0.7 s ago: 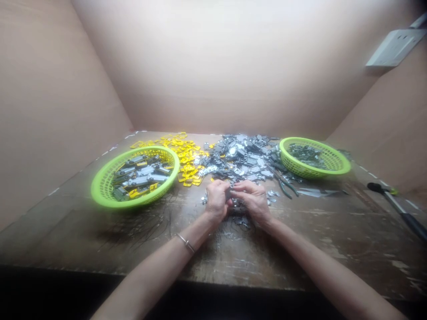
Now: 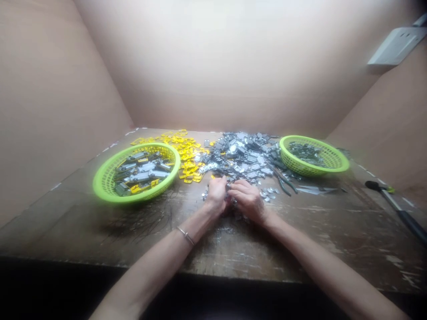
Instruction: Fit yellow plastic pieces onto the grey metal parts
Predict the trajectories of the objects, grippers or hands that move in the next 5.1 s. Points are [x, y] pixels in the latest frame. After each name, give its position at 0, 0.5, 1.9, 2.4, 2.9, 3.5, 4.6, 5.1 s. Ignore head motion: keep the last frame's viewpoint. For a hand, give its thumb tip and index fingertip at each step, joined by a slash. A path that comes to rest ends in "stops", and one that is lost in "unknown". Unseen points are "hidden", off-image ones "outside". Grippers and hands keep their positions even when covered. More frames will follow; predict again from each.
grey metal part: [228, 188] [226, 179] [226, 177] [227, 181] [227, 183] [230, 184] [226, 187] [230, 187]
left hand: [229, 175]/[227, 184] [227, 173]/[224, 167] [233, 175]/[229, 172] [232, 179]/[229, 178] [232, 181]/[229, 179] [238, 184]/[231, 177] [234, 183]/[229, 178] [238, 185]/[235, 180]
right hand: [234, 195]/[226, 197] [231, 188]/[227, 187] [252, 170]/[252, 174] [244, 188]/[245, 190] [249, 186]/[247, 188] [244, 184]/[238, 179] [239, 187]/[237, 189] [246, 183]/[245, 181]

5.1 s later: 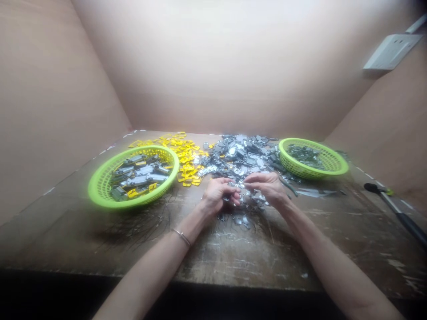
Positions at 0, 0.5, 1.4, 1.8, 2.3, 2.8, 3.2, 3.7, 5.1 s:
grey metal part: [230, 190] [235, 191] [232, 190] [232, 189] [234, 192] [230, 193] [226, 189] [230, 193] [226, 175]
small silver metal piece: [243, 184] [239, 187] [236, 186] [236, 185] [238, 182] [244, 177] [248, 174] [234, 182] [238, 169]
left hand: [238, 189]/[235, 183] [242, 195]/[237, 190] [234, 184]/[235, 186] [233, 183]/[235, 186] [239, 184]/[240, 186] [237, 187]/[239, 185] [227, 172]/[230, 179] [230, 173]/[236, 181] [228, 175]/[227, 168]
right hand: [247, 187]/[245, 184] [243, 192]/[241, 190] [240, 191]/[239, 190] [241, 189]/[238, 188] [246, 187]/[240, 185] [239, 195]/[232, 195] [252, 178]/[249, 173] [239, 186]/[236, 184] [243, 172]/[240, 170]

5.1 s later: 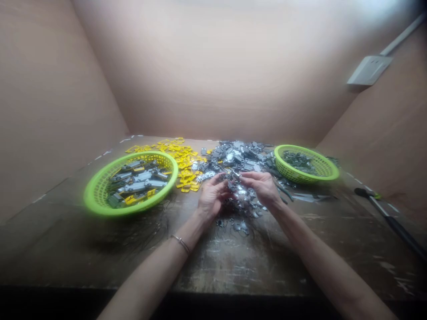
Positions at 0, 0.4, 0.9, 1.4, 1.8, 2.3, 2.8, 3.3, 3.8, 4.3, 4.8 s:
grey metal part: [225, 181] [229, 184] [229, 186] [229, 186] [229, 186] [226, 192] [222, 193] [225, 193] [225, 194] [228, 191] [229, 193]
small silver metal piece: [236, 175] [233, 182] [231, 184] hidden hidden hidden hidden hidden hidden hidden hidden
left hand: [228, 181]/[225, 174] [228, 182]/[226, 175] [228, 183]/[226, 176] [231, 185]/[229, 176] [235, 191]/[236, 184] [231, 191]/[230, 191] [226, 190]/[222, 189] [226, 190]/[223, 190] [227, 188]/[225, 190] [234, 198]/[234, 193] [233, 198]/[231, 194]
right hand: [242, 178]/[239, 176] [237, 186]/[234, 182] [235, 190]/[232, 185] [234, 194]/[231, 192] [232, 195]/[229, 188] [227, 197]/[226, 195] [229, 196]/[225, 197] [232, 193]/[228, 199] [230, 196]/[228, 201] [231, 198]/[228, 194] [229, 202]/[232, 197]

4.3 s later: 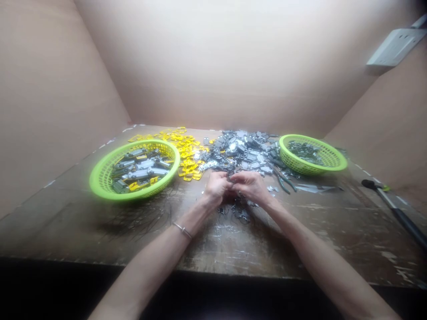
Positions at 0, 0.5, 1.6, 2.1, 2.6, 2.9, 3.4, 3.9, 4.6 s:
left hand: [235, 186]/[235, 181] [235, 187]/[233, 183] [227, 180]/[223, 176] [229, 182]/[226, 178] stops
right hand: [233, 186]/[230, 183] [231, 190]/[234, 186] [239, 197]/[237, 196] [236, 191]/[233, 193] [236, 197]/[233, 195] [236, 197]/[234, 197] [242, 184]/[238, 186] [241, 182]/[234, 183] [236, 185]/[236, 183]

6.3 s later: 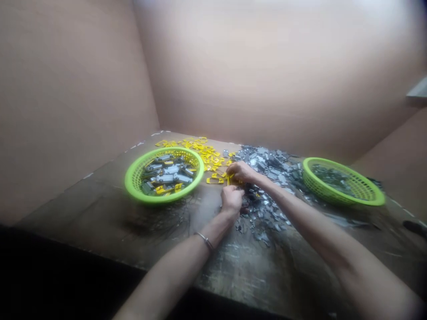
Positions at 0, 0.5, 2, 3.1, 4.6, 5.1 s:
yellow plastic piece: [228, 176] [262, 166] [261, 198] [263, 202] [265, 201] [267, 199]
right hand: [231, 178]/[227, 177] [260, 167]/[256, 167] [266, 210]/[255, 199] [267, 212]/[260, 210] [272, 204]/[268, 207] [273, 206]/[270, 210]

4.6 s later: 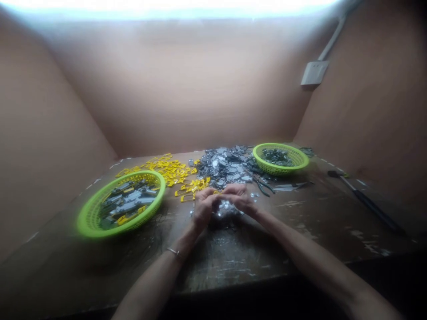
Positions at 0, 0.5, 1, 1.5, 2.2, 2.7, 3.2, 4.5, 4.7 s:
grey metal part: [216, 198] [217, 198] [213, 197] [212, 194] [209, 198] [208, 203] [208, 203] [210, 196] [210, 196]
dark-handled pliers: [262, 186] [262, 186] [259, 176] [259, 174] [230, 196] [229, 203] [228, 206] [222, 176] [222, 177]
left hand: [219, 196]/[220, 199] [221, 196]/[222, 194] [216, 192]/[216, 193] [214, 191]/[214, 185] [213, 194]/[213, 186] [213, 202]/[213, 196] [212, 204]/[212, 200] [210, 191]/[213, 191] [210, 192]/[212, 190]
right hand: [221, 195]/[222, 198] [222, 196]/[224, 200] [258, 181]/[263, 177] [258, 170]/[259, 175] [240, 202]/[242, 205] [238, 213]/[238, 214] [236, 214]/[238, 215] [220, 192]/[220, 187] [220, 193]/[219, 187]

